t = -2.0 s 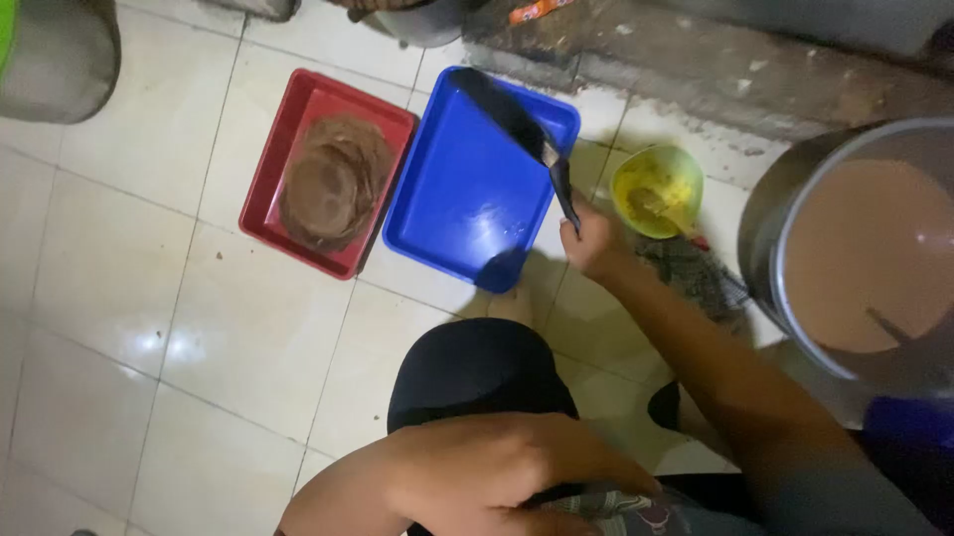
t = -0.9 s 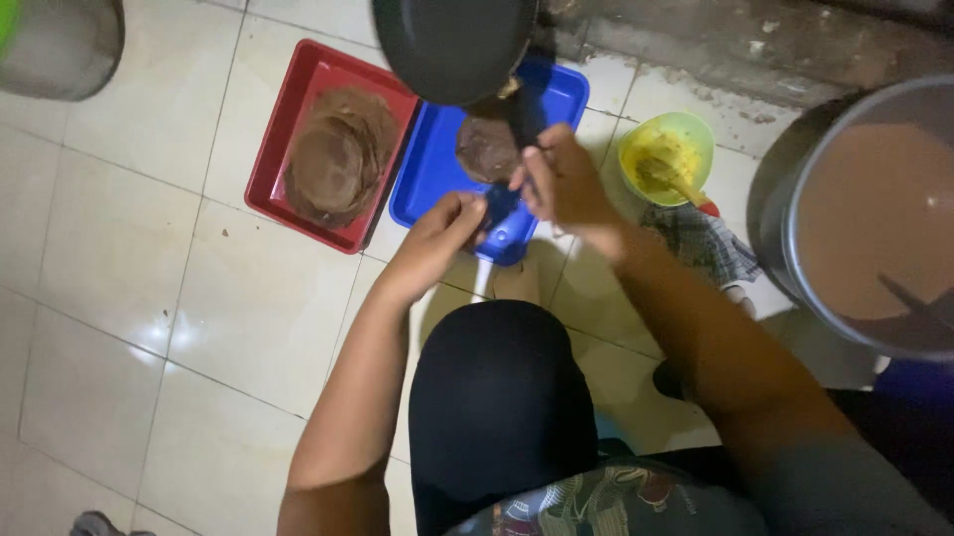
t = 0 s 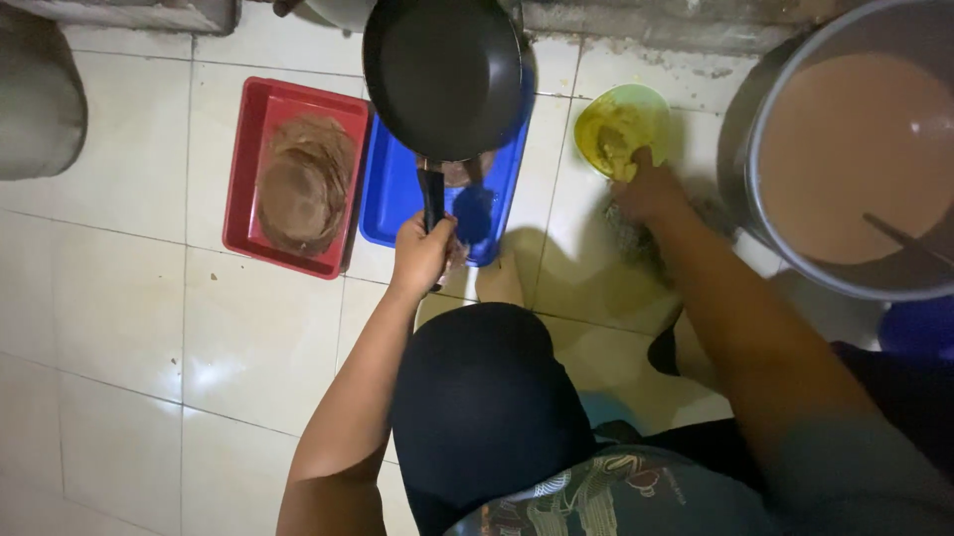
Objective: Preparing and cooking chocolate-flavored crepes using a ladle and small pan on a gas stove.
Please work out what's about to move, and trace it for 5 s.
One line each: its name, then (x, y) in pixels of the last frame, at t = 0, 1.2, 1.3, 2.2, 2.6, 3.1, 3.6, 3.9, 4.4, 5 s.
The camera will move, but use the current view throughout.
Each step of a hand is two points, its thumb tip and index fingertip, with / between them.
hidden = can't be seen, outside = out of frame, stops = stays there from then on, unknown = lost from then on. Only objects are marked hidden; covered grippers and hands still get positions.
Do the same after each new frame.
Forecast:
small black frying pan: (443, 74) (508, 72) (504, 69) (504, 44) (515, 36) outside outside outside outside (803, 15)
pastry brush with red tip: (620, 156) (554, 77) (516, 134) (517, 24) (518, 126) (668, 182) stops
metal ladle: (909, 241) (909, 241) (909, 241) (909, 241) (909, 241) (902, 241) (896, 241) (876, 183) (900, 228) (916, 190)
left hand: (451, 219)/(451, 228) (479, 212)/(474, 222) (480, 213)/(473, 224) (476, 184)/(471, 203) (475, 174)/(462, 167) (484, 118)/(462, 112) (669, 122)/(645, 147) (698, 164)/(683, 172) (698, 166)/(683, 178) (702, 171)/(696, 179)
right hand: (619, 184)/(643, 156) (564, 118)/(547, 93) (572, 110)/(556, 83) (593, 45)/outside (555, 164)/(528, 130) (773, 194)/(775, 153) (932, 265)/outside (844, 226)/(873, 186) (904, 272)/(905, 252) (908, 250)/(913, 242)

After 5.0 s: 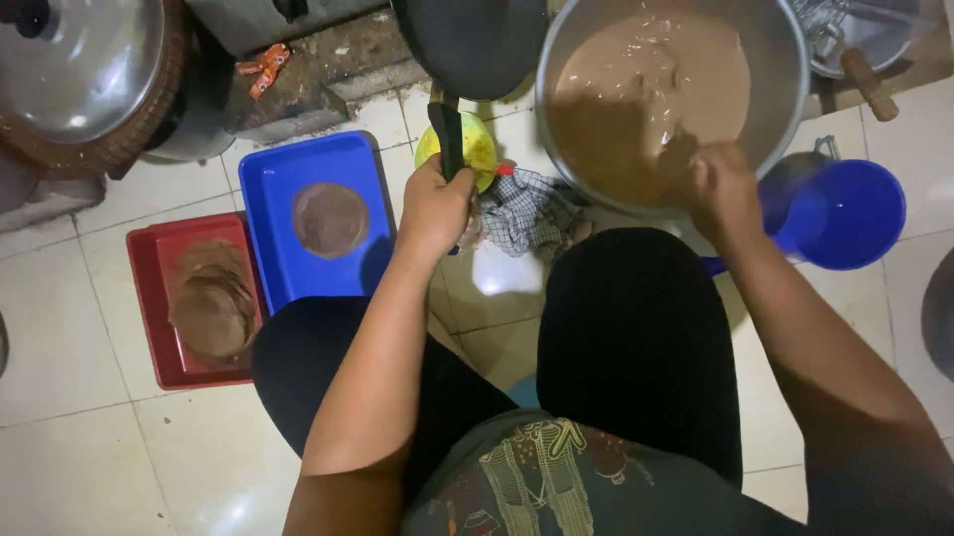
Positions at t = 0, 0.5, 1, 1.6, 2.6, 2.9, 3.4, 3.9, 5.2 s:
small black frying pan: (470, 39) (485, 53) (500, 64) (497, 73) (566, 83) (552, 83) (556, 95) (522, 38) (520, 38)
metal ladle: (678, 122) (640, 106) (701, 116) (729, 128) (712, 78) (635, 104) (630, 74) (872, 22) (726, 159)
left hand: (468, 170)/(470, 177) (479, 171)/(483, 173) (491, 174)/(482, 181) (487, 178)/(474, 181) (540, 193)/(536, 214) (530, 189)/(535, 214) (532, 192)/(523, 212) (534, 190)/(523, 197) (535, 196)/(528, 200)
right hand: (695, 169)/(695, 162) (661, 148)/(659, 133) (799, 114)/(778, 124) (864, 131)/(838, 143) (883, 57)/(844, 92) (769, 95)/(740, 104) (744, 115)/(732, 113) (923, 124)/(948, 90) (831, 194)/(812, 191)

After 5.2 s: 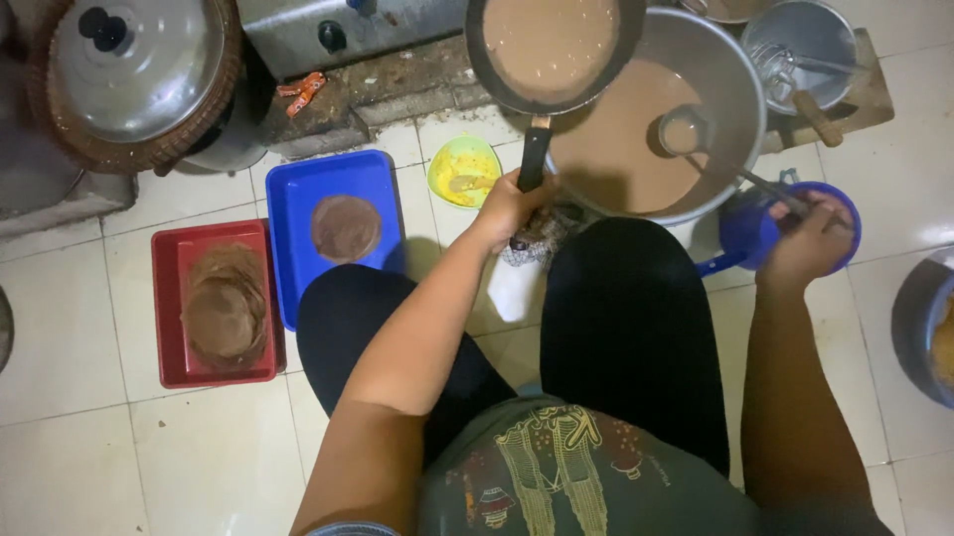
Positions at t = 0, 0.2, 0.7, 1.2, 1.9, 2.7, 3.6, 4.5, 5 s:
small black frying pan: (552, 42) (539, 38) (520, 81) (562, 75) (503, 0) (514, 48) (485, 20) outside outside
metal ladle: (730, 167) (724, 169) (714, 176) (716, 184) (709, 184) (708, 183) (703, 185) (701, 185) (702, 176)
left hand: (556, 184)/(550, 188) (549, 171)/(534, 183) (502, 179)/(495, 195) (533, 170)/(522, 193) (510, 129)/(491, 148) (523, 165)/(510, 187) (484, 160)/(484, 169) outside outside
right hand: (828, 200)/(809, 197) (819, 200)/(799, 196) (809, 202)/(791, 198) (802, 203)/(784, 200) (792, 208)/(777, 201) (793, 207)/(778, 203) (791, 213)/(778, 212) (765, 213)/(744, 213) (767, 216)/(749, 219)

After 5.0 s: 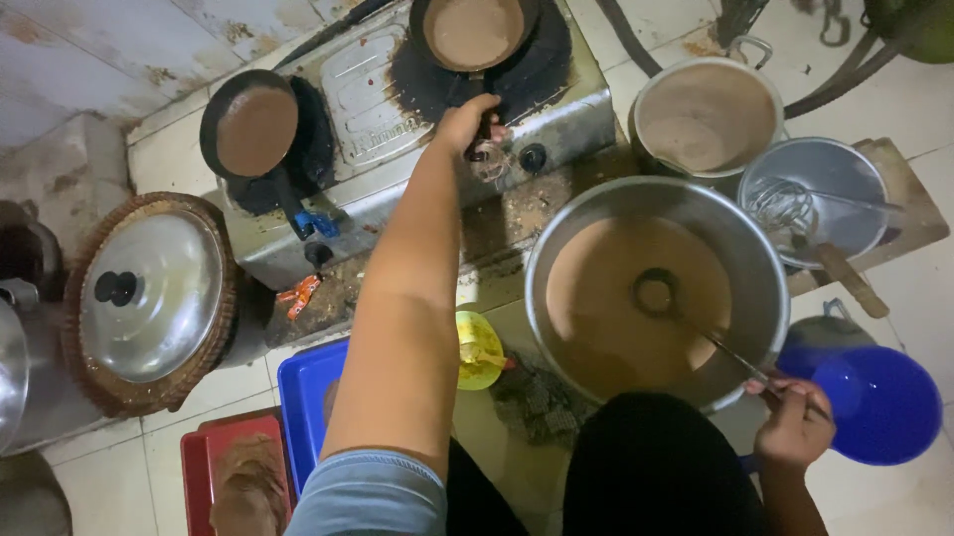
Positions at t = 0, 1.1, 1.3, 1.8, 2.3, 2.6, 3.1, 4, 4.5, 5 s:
metal ladle: (713, 339) (706, 296) (737, 367) (597, 304) (713, 339) (630, 338) (660, 361) (645, 307) (631, 295) (608, 337)
left hand: (494, 98)/(496, 118) (418, 422)/(421, 403) (377, 438)/(387, 427) (382, 453)/(387, 435) (382, 455)/(384, 435) (396, 445)/(399, 426) (390, 440)/(394, 421) (409, 445)/(409, 422) (410, 448)/(415, 427) (405, 452)/(410, 431)
right hand: (796, 386)/(777, 388) (729, 341)/(730, 332) (758, 368)/(751, 372) (611, 358)/(599, 346) (723, 347)/(719, 337) (661, 357)/(654, 355) (694, 371)/(684, 372) (671, 335)/(665, 335) (658, 344)/(651, 332) (630, 380)/(624, 368)

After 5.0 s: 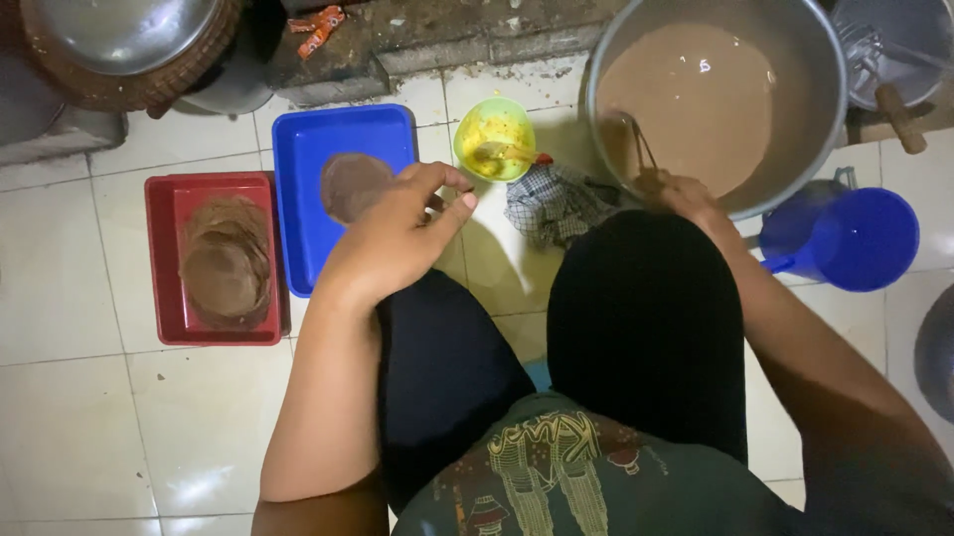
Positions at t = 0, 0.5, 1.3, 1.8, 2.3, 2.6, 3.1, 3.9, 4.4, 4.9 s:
metal ladle: (641, 146) (775, 121) (730, 138) (718, 124) (644, 114) (740, 80) (721, 184) (756, 178) (706, 136) (690, 125)
right hand: (655, 191)/(647, 181) (776, 167)/(771, 141) (728, 188)/(721, 188) (720, 176)/(715, 170) (648, 181)/(640, 161) (743, 151)/(731, 120) (741, 187)/(726, 184) (764, 180)/(762, 185) (706, 184)/(701, 180) (697, 174)/(689, 168)

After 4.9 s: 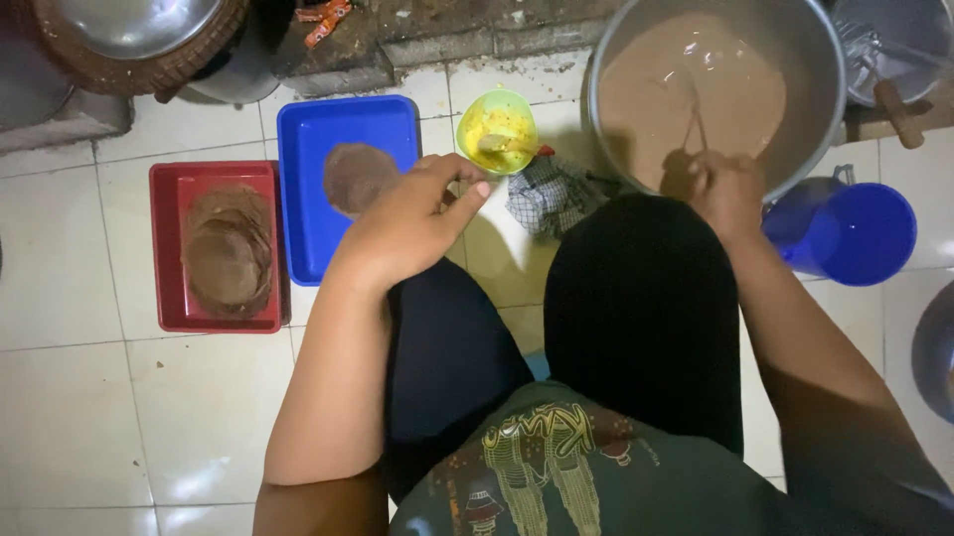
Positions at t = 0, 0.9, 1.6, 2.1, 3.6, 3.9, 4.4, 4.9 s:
metal ladle: (699, 122) (698, 162) (771, 112) (761, 65) (822, 66) (743, 109) (703, 119) (777, 110)
left hand: (485, 187)/(478, 178) (494, 185)/(486, 177) (495, 180)/(483, 174) (495, 190)/(485, 181) (494, 187)/(482, 178) (490, 187)/(479, 180) (483, 188)/(475, 183) (472, 195)/(462, 188)
right hand: (705, 171)/(696, 166) (736, 165)/(727, 165) (837, 149)/(825, 147) (771, 144)/(756, 135) (854, 154)/(834, 147) (763, 204)/(755, 181) (702, 168)/(685, 155) (784, 160)/(784, 149)

